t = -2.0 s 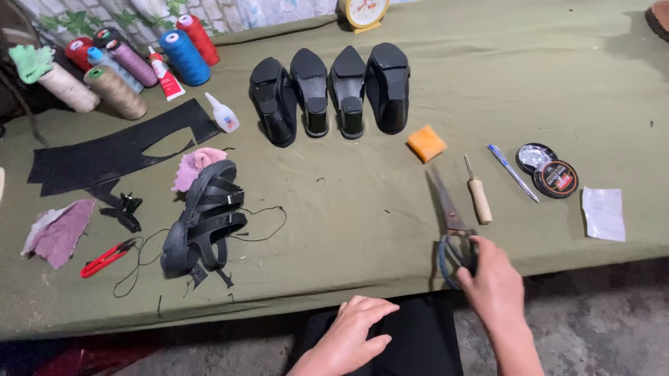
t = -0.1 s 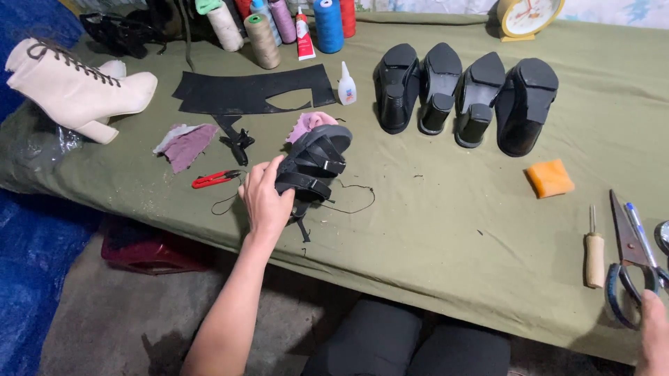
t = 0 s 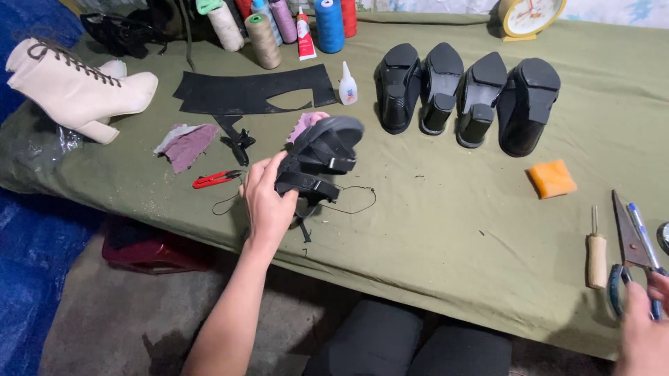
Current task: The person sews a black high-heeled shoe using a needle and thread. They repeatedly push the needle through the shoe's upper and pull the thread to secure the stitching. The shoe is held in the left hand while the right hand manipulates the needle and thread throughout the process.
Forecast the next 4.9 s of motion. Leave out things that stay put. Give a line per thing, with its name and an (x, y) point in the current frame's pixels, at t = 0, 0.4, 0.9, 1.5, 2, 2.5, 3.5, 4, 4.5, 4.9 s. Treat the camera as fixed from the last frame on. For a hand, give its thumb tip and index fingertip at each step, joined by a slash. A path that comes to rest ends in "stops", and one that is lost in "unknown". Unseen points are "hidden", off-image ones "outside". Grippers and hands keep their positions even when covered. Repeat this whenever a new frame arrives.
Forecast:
black strappy sandal: (317, 165) (275, 134) (213, 167) (320, 156) (427, 181) (435, 184) (457, 201) (437, 199) (435, 195) (446, 197)
needle with black thread: (358, 201) (358, 201) (298, 203) (439, 219) (521, 219) (518, 255) (541, 253) (550, 277) (551, 271) (540, 269)
left hand: (293, 189)/(283, 154) (263, 186)/(233, 147) (228, 206)/(202, 188) (293, 198)/(284, 162) (382, 196)/(401, 162) (398, 196)/(416, 164) (421, 207)/(441, 180) (419, 222)/(434, 175) (458, 201)/(464, 192) (460, 189)/(465, 189)
right hand: (630, 283)/(654, 273) (414, 239)/(418, 223) (278, 249)/(269, 222) (513, 215)/(506, 212) outside (647, 245)/(658, 248) (460, 217)/(457, 222) (479, 194)/(480, 199) (460, 198)/(462, 207) (458, 214)/(459, 224)

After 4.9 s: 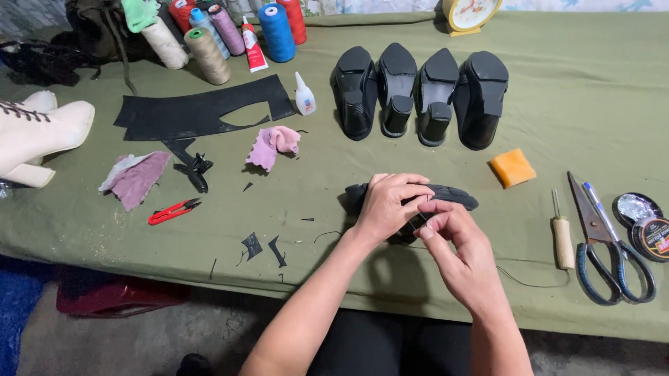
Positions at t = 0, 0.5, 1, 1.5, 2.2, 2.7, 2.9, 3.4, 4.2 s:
needle with black thread: (512, 266) (482, 265) (425, 276) (419, 272) (416, 271) (415, 271) (416, 270) (419, 269) (411, 270)
left hand: (425, 197)/(431, 196) (429, 187)/(430, 188) (427, 190)/(433, 187) (426, 185)/(432, 182) (426, 185)/(429, 184) (428, 187)/(429, 184) (427, 194)/(434, 172) (436, 203)/(438, 199) (436, 198)/(434, 196)
right hand: (425, 230)/(428, 240) (389, 278)/(396, 282) (436, 225)/(448, 213) (439, 202)/(446, 181) (441, 197)/(441, 191) (443, 193)/(444, 190) (448, 193)/(448, 191) (437, 207)/(437, 204) (432, 233)/(438, 234)

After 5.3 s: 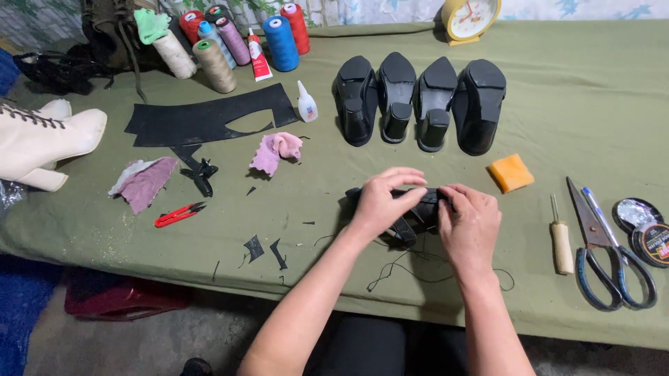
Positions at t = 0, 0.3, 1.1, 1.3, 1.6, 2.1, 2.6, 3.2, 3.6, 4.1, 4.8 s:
black strappy sandal: (413, 211) (405, 206) (404, 205) (404, 204) (403, 203) (405, 202) (415, 201) (420, 205) (425, 205) (423, 205) (419, 207)
wooden-handled awl: (561, 238) (561, 238) (561, 238) (561, 238) (561, 238) (561, 238) (561, 238) (566, 226) (571, 231) (481, 247) (494, 254)
needle with black thread: (408, 269) (408, 269) (408, 269) (408, 269) (408, 269) (408, 269) (408, 269) (444, 263) (454, 264) (430, 263) (421, 265)
left hand: (422, 189)/(425, 183) (363, 150)/(350, 132) (369, 119)/(348, 124) (363, 120)/(343, 122) (361, 121)/(341, 119) (363, 126)/(330, 117) (422, 207)/(435, 186) (437, 195)/(444, 195) (438, 190)/(449, 187) (441, 191)/(449, 186) (435, 181)/(444, 175)
right hand: (443, 203)/(441, 191) (447, 197)/(443, 185) (449, 195)/(445, 184) (450, 195)/(447, 185) (448, 193)/(447, 184) (460, 194)/(460, 184) (546, 228)/(554, 216) (559, 236)/(576, 222) (563, 242)/(577, 227) (480, 254)/(478, 233) (492, 260)/(494, 242)

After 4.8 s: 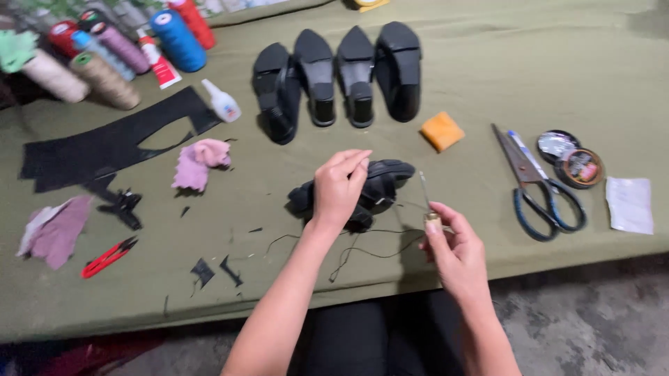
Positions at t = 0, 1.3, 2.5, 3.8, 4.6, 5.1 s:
wooden-handled awl: (433, 220) (378, 229) (387, 229) (381, 219) (379, 208) (379, 203)
needle with black thread: (366, 251) (327, 256) (344, 253) (330, 237) (327, 227) (331, 221)
left hand: (362, 160)/(370, 152) (354, 172)/(362, 164) (361, 175)/(366, 166) (352, 172)/(357, 158) (355, 176)/(358, 157) (356, 176)/(359, 157)
right hand: (432, 226)/(432, 208) (390, 228)/(386, 209) (397, 229)/(389, 223) (393, 227)/(388, 214) (390, 224)/(389, 208) (389, 221)/(389, 206)

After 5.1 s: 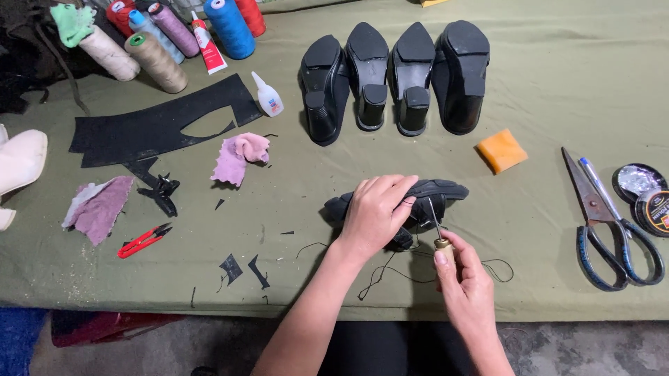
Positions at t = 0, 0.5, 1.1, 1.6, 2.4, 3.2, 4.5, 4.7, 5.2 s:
right hand: (440, 254)/(440, 235) (451, 260)/(448, 239) (460, 259)/(449, 241) (452, 262)/(451, 247) (453, 258)/(455, 241) (445, 261)/(451, 241) (446, 256)/(451, 238) (447, 255)/(450, 238) (446, 245)/(442, 234)

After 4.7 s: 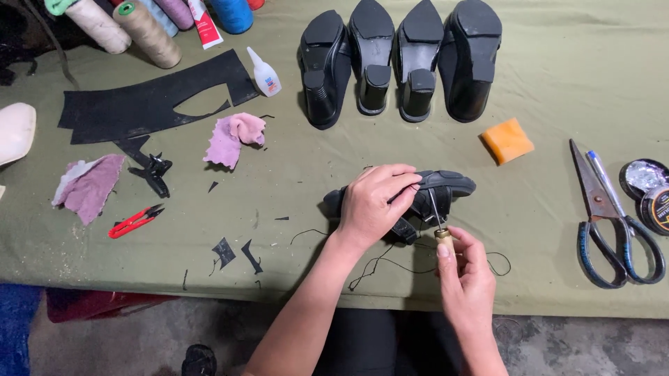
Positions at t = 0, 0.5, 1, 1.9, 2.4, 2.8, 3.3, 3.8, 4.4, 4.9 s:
wooden-handled awl: (444, 240) (441, 235) (448, 240) (442, 235) (443, 231) (440, 229) (442, 219) (444, 224) (448, 214) (449, 219)
right hand: (444, 248)/(448, 230) (444, 238)/(440, 225) (445, 248)/(456, 232) (445, 239)/(444, 226) (440, 236)/(449, 221) (447, 228)/(439, 220) (443, 228)/(453, 216) (452, 220)/(449, 222) (443, 221)/(456, 219) (455, 210)/(449, 210)

